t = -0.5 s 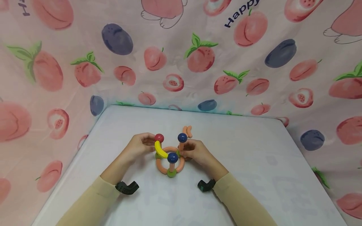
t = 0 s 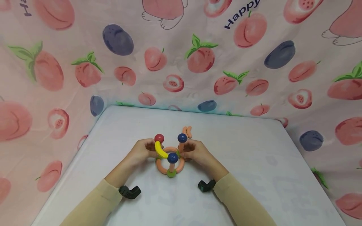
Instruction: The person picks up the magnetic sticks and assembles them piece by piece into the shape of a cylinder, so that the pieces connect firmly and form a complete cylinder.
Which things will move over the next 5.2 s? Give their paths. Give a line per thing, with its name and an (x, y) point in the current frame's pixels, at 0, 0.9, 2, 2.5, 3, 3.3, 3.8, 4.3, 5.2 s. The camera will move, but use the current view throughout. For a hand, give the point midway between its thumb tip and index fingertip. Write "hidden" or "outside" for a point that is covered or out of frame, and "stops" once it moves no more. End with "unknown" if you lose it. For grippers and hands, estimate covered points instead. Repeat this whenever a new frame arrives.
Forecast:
curved peach magnetic stick: (189, 132) (189, 132) (189, 131) (189, 126) (180, 120) (175, 122) (173, 125) (173, 129) (170, 133)
right hand: (180, 151) (193, 133) (190, 134) (192, 126) (183, 121) (178, 122) (175, 124) (175, 127) (173, 131)

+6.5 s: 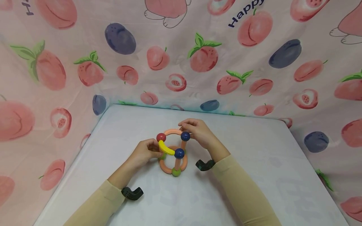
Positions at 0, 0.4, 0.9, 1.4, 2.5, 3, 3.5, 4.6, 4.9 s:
magnetic stick-and-ball cylinder frame: (173, 154) (173, 155) (173, 156) (174, 156) (178, 156) stops
curved peach magnetic stick: (186, 130) (186, 130) (185, 130) (186, 130) (201, 139) (202, 141) (198, 142) (194, 141) (194, 141)
left hand: (164, 151) (163, 153) (162, 156) (163, 157) (167, 160) (168, 159) stops
right hand: (181, 125) (192, 126) (188, 129) (188, 130) (201, 136) (202, 139) (199, 139) stops

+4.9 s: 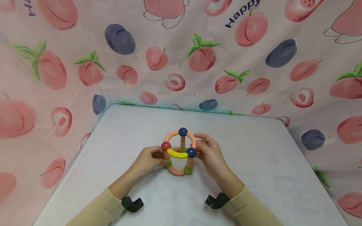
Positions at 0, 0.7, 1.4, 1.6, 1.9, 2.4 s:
magnetic stick-and-ball cylinder frame: (179, 154) (182, 153) (186, 153) stops
curved peach magnetic stick: (171, 134) (176, 132) (183, 131) (185, 131) stops
curved peach magnetic stick: (193, 139) (197, 140) (202, 141) (204, 141) stops
left hand: (169, 158) (172, 156) (178, 153) (179, 152) (180, 150) (173, 149)
right hand: (195, 138) (199, 139) (203, 140) (204, 140) (207, 139) (212, 143)

